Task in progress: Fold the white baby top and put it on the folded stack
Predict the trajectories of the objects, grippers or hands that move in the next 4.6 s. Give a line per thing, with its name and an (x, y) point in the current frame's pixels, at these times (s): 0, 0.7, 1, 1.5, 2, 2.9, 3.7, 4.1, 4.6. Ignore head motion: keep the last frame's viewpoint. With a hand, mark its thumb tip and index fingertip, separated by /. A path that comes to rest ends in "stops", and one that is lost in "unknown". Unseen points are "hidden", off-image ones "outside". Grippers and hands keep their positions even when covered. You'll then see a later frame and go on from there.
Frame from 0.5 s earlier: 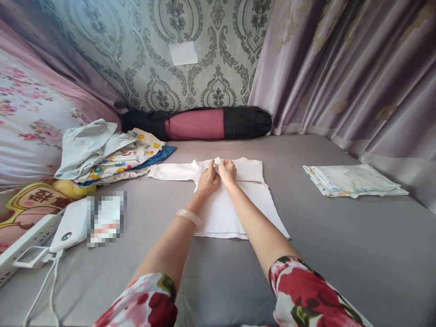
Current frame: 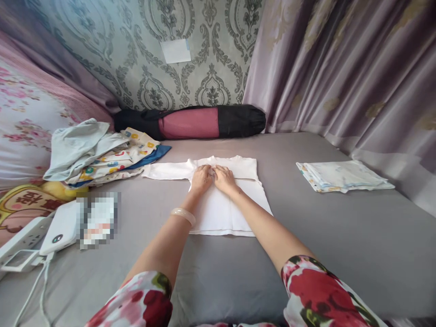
left hand: (206, 174)/(213, 167) (212, 172)/(213, 168) (212, 173)/(213, 168) (213, 173)/(214, 167) (216, 173)/(217, 168) (216, 172)/(213, 165) (219, 173)/(216, 165) (208, 171)/(208, 161) (206, 172)/(205, 159)
right hand: (216, 174)/(212, 169) (235, 170)/(241, 164) (243, 168)/(250, 163) (231, 166)/(235, 159) (250, 162)/(253, 158) (257, 158)/(255, 158) (231, 164)/(238, 158) (219, 167)/(219, 159) (208, 166)/(208, 160)

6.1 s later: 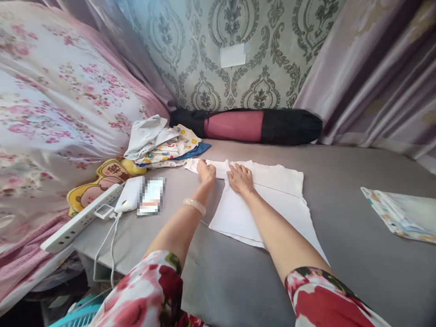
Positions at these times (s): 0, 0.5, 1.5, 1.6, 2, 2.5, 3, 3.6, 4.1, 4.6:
left hand: (209, 167)/(207, 161) (188, 164)/(186, 161) (191, 162)/(189, 158) (189, 158)/(187, 156) (192, 145)/(190, 141) (218, 142)/(214, 140) (244, 155)/(239, 155) (263, 171)/(262, 168) (270, 170)/(270, 169) (274, 166)/(274, 169)
right hand: (229, 172)/(230, 166) (231, 172)/(230, 166) (231, 172)/(231, 165) (231, 172)/(231, 165) (228, 173)/(230, 165) (238, 165)/(236, 159) (277, 171)/(270, 169) (284, 174)/(273, 171) (288, 174)/(277, 170) (295, 172)/(287, 169)

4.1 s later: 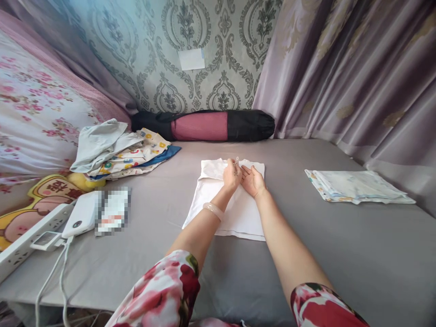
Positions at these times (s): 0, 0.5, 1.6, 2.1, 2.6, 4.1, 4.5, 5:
left hand: (236, 164)/(236, 163) (239, 160)/(240, 163) (225, 172)/(222, 165) (212, 168)/(209, 163) (225, 169)/(222, 162) (226, 181)/(222, 170) (230, 208)/(228, 189) (226, 231)/(228, 210)
right hand: (251, 166)/(243, 164) (257, 163)/(250, 162) (229, 176)/(229, 169) (236, 175)/(240, 168) (234, 172)/(237, 165) (239, 181)/(241, 171) (235, 204)/(235, 189) (241, 229)/(236, 210)

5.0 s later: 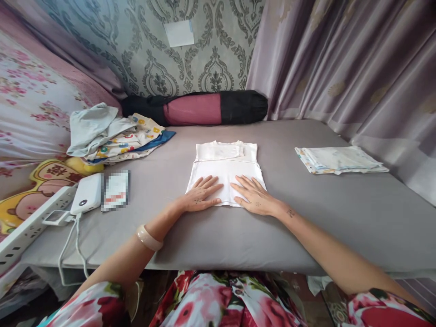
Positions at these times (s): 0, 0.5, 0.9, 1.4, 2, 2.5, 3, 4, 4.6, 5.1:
white baby top: (226, 174) (227, 173) (227, 172) (226, 172) (227, 169) (229, 177) (229, 172) (229, 164) stops
left hand: (221, 201)/(224, 185) (224, 207)/(227, 198) (226, 200)/(229, 202) (219, 197)/(225, 195) (191, 190)/(198, 189) (189, 198)/(195, 198) (193, 175)/(194, 176) (201, 150)/(200, 153) (201, 150)/(200, 152) (201, 155)/(199, 154)
right hand: (235, 199)/(231, 185) (237, 205)/(231, 197) (234, 203)/(230, 198) (249, 196)/(238, 195) (267, 189)/(258, 190) (274, 200)/(266, 203) (269, 179)/(266, 182) (259, 153)/(258, 153) stops

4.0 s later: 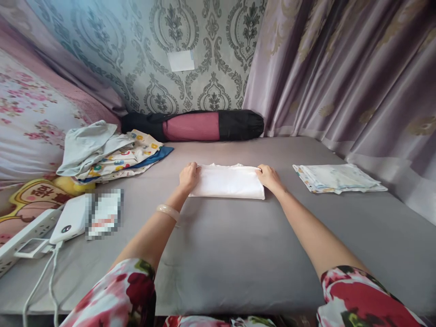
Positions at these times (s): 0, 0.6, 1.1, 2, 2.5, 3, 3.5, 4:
left hand: (199, 168)/(198, 170) (198, 168)/(197, 169) (198, 173)/(196, 171) (194, 170)/(194, 170) (224, 174)/(224, 168) (223, 177)/(223, 170) (217, 176)/(209, 169) (206, 176)/(202, 170)
right hand: (258, 171)/(256, 170) (258, 171)/(258, 171) (258, 171)/(258, 172) (262, 174)/(259, 173) (231, 175)/(228, 168) (226, 179)/(224, 171) (235, 178)/(241, 169) (245, 177)/(253, 170)

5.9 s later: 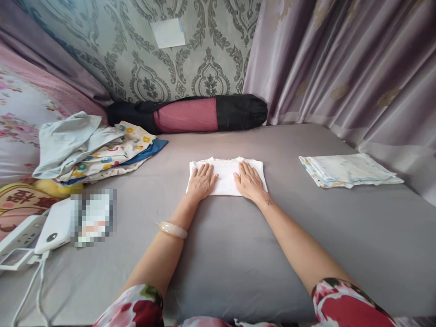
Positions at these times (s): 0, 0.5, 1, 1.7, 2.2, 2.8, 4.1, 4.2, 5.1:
left hand: (217, 176)/(213, 166) (220, 175)/(216, 165) (228, 181)/(225, 170) (211, 175)/(210, 169) (204, 174)/(203, 171) (192, 174)/(195, 174) (181, 171)/(185, 169) (181, 172)/(185, 169) (176, 166)/(183, 168)

